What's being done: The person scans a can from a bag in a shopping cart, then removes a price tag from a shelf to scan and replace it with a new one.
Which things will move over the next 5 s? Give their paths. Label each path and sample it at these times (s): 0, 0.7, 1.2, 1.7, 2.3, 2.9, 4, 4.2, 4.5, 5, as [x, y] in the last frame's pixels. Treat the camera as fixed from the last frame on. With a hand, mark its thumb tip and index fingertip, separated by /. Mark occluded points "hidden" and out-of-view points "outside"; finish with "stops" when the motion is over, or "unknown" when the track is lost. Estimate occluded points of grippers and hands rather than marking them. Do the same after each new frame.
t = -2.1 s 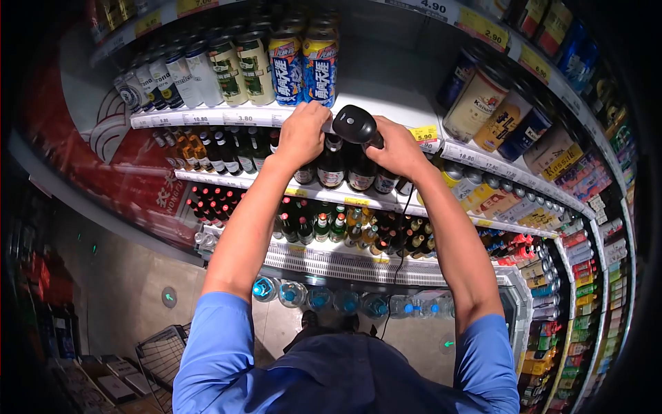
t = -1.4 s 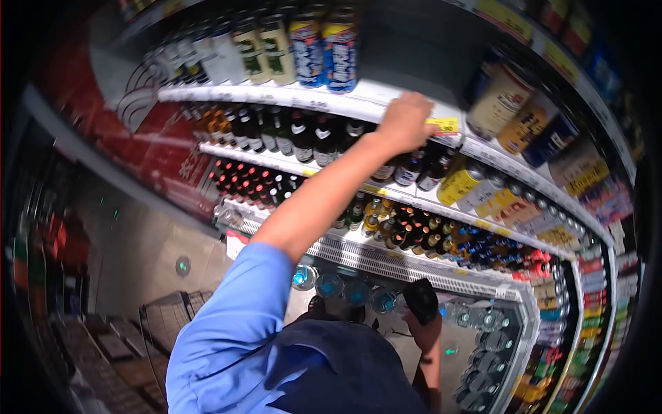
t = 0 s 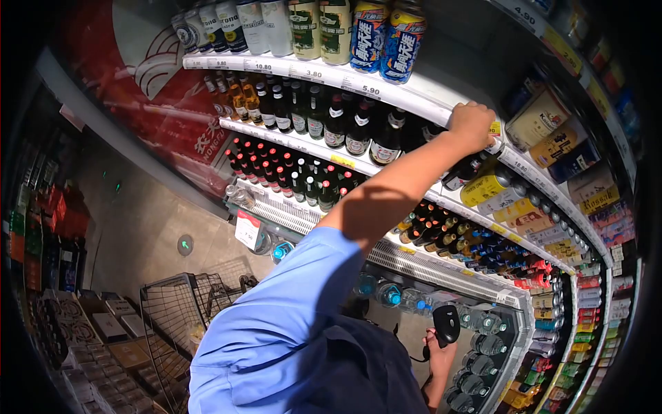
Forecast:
black barcode scanner: [446, 324] [441, 325] [439, 326] [445, 322] [446, 322] [447, 323] [500, 292] [499, 296] stops
yellow 5.90 price tag: [494, 129] [495, 124] [482, 101] [489, 106] [493, 128] [495, 127] [478, 284] [477, 289] [473, 288] [473, 293]
left hand: [492, 140]/[488, 124] [496, 131]/[488, 125] [489, 95]/[482, 96] [483, 112]/[478, 111] [475, 121]/[480, 119] [481, 123]/[479, 118] [476, 131]/[483, 124] [469, 128]/[476, 124] [474, 128]/[478, 126] [476, 125]/[478, 125]
right hand: [431, 334]/[432, 329] [427, 334]/[428, 329] [425, 337]/[427, 331] [430, 333]/[433, 328] [433, 331]/[435, 326] [433, 333]/[436, 327] [478, 294]/[488, 286] [478, 298]/[486, 292] [474, 298]/[481, 293] [474, 301]/[480, 296]

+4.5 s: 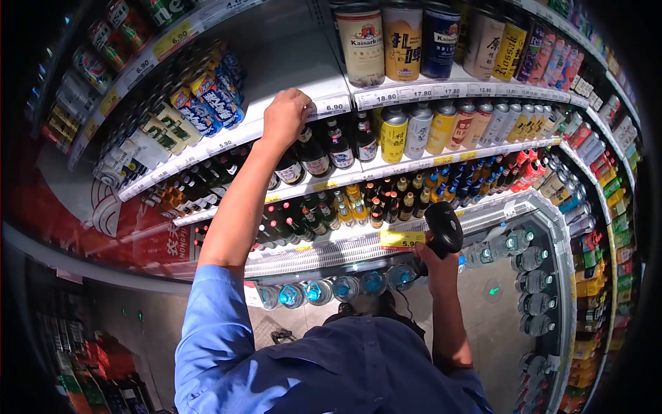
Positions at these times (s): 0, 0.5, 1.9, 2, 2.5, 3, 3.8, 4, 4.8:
black barcode scanner: [443, 229] [444, 233] [442, 231] [441, 230] [459, 221] [432, 178] [407, 178] [416, 171] [412, 165]
yellow 5.90 price tag: [402, 240] [404, 244] [402, 241] [403, 240] [414, 225] [374, 193] [346, 201] [347, 204] [346, 197]
white 6.90 price tag: [329, 107] [330, 106] [328, 108] [327, 107] [322, 86] hidden hidden hidden [314, 188]
left hand: [306, 109]/[308, 104] [308, 105]/[308, 103] [308, 105]/[299, 98] [306, 104]/[299, 96] [299, 83]/[301, 81] [342, 183]/[348, 178] [324, 199]/[324, 183] [325, 200]/[325, 184] [320, 195]/[318, 175]
right hand: [419, 247]/[426, 236] [420, 250]/[427, 240] [419, 247]/[427, 237] [419, 246]/[426, 236] [431, 236]/[440, 224] [396, 199]/[407, 183] [371, 202]/[383, 182] [382, 192]/[391, 177] [377, 194]/[382, 167]

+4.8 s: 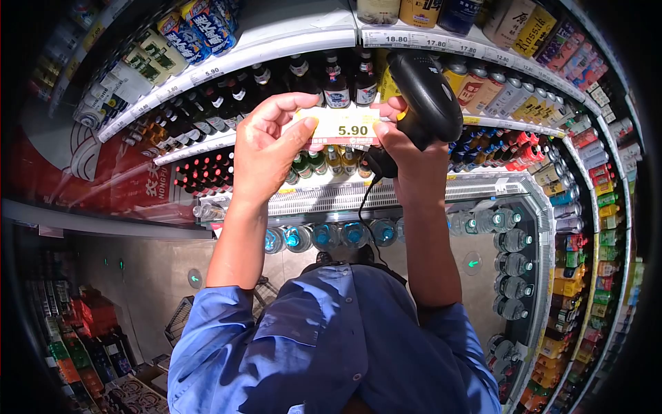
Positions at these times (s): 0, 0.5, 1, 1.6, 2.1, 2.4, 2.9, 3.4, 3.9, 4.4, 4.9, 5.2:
black barcode scanner: [424, 101] [424, 101] [421, 102] [410, 114] [409, 124] [409, 135] [407, 169] [400, 244] hidden hidden hidden hidden
yellow 5.90 price tag: [342, 126] [343, 127] [341, 131] [347, 136] [352, 152] [345, 176] [328, 198] [272, 203] [231, 200] [223, 204] [243, 185] [309, 176]
left hand: [313, 119]/[313, 98] [312, 118]/[313, 97] [311, 114]/[312, 102] [314, 113]/[323, 101] [320, 134]/[330, 136] [317, 159]/[325, 158] [299, 186]/[307, 186] [243, 196]/[252, 195] [211, 194]/[218, 191] [204, 197]/[211, 194] [220, 176]/[228, 175] [287, 168]/[292, 161]
right hand: [380, 127]/[388, 99] [382, 130]/[390, 97] [380, 130]/[380, 112] [376, 150]/[382, 120] [385, 153]/[386, 127] [400, 166]/[394, 142] [405, 195]/[399, 165] [414, 255]/[391, 230] [400, 296]/[388, 292] [366, 292]/[370, 277] [374, 270]/[376, 266] [385, 217]/[388, 203]

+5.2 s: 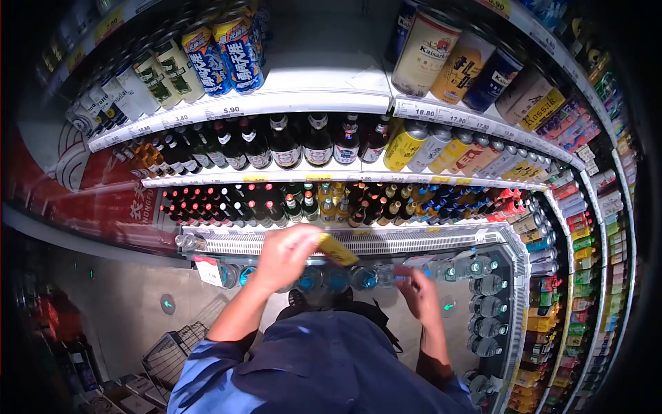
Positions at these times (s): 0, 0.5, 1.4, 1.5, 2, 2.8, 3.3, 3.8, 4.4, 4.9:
yellow 5.90 price tag: [336, 250] [409, 253] [433, 271] [431, 271] [418, 271] [357, 278] [344, 264] [375, 291] [371, 297] [369, 298]
white 6.90 price tag: hidden hidden hidden [378, 74] [373, 161] [357, 235] [291, 241] [223, 244] [232, 257] [235, 259]
white 5.80 price tag: hidden hidden [362, 74] [373, 60] [362, 175] [340, 216] [344, 225] [211, 229] [222, 243] [226, 244]
left hand: [315, 240]/[319, 233] [405, 245]/[410, 237] [363, 78]/[356, 66] [369, 69]/[365, 58] [332, 164]/[345, 167] [298, 207]/[299, 211] [322, 221]/[327, 225] [207, 200]/[228, 206] [226, 214]/[238, 233] [223, 220]/[240, 236]
right hand: [394, 284]/[396, 271] [406, 259]/[407, 253] [435, 272]/[436, 269] [432, 271]/[433, 269] [424, 273]/[423, 267] [371, 270]/[377, 255] [373, 263]/[375, 255] [382, 287]/[388, 282] [380, 287]/[379, 288] [378, 292]/[377, 291]

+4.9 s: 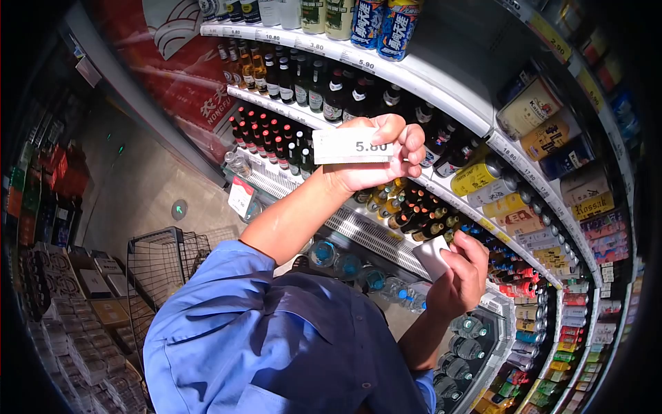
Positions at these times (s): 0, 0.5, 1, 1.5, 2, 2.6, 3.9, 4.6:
yellow 5.90 price tag: [432, 257] [432, 255] [411, 248] [428, 212] [431, 222] [423, 204] [418, 196] [420, 196]
white 5.80 price tag: [353, 143] [357, 142] [428, 180] [431, 200] hidden hidden hidden hidden
left hand: [367, 122]/[368, 144] [373, 123]/[372, 143] [418, 155]/[420, 158] [424, 191]/[432, 190] [423, 212]/[437, 201] [412, 191]/[419, 187] [403, 190]/[414, 170] [412, 211]/[424, 172]
right hand: [440, 256]/[445, 251] [440, 253]/[444, 248] [428, 248]/[436, 245] [438, 226]/[444, 218] [435, 227]/[440, 221] [436, 214]/[438, 203] [447, 195]/[442, 190] [447, 198]/[442, 193]

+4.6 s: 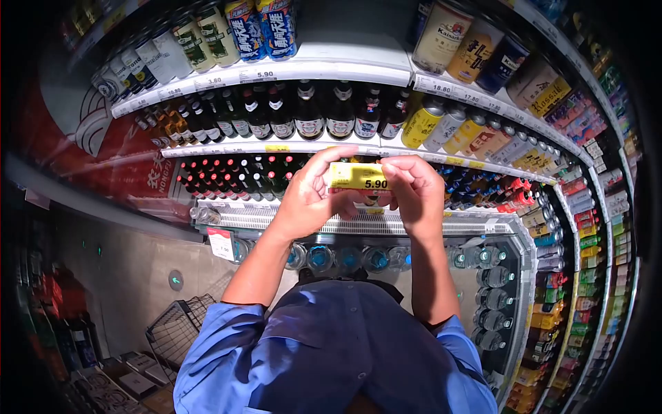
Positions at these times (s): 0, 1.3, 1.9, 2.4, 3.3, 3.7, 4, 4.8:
yellow 5.90 price tag: [360, 179] [376, 185] [375, 185] [376, 190] [394, 74] [389, 74] [386, 67] [356, 54]
left hand: [358, 198]/[354, 154] [358, 175]/[364, 173] [348, 173]/[358, 171] [351, 172]/[358, 178] [315, 73]/[322, 66] [319, 75]/[327, 67] [321, 69]/[327, 63] [324, 73]/[328, 60]
right hand: [387, 168]/[382, 165] [388, 181]/[387, 178] [384, 182]/[385, 179] [390, 188]/[389, 184] [406, 73]/[408, 73] [401, 73]/[404, 72] [398, 65]/[400, 65] [365, 50]/[369, 49]

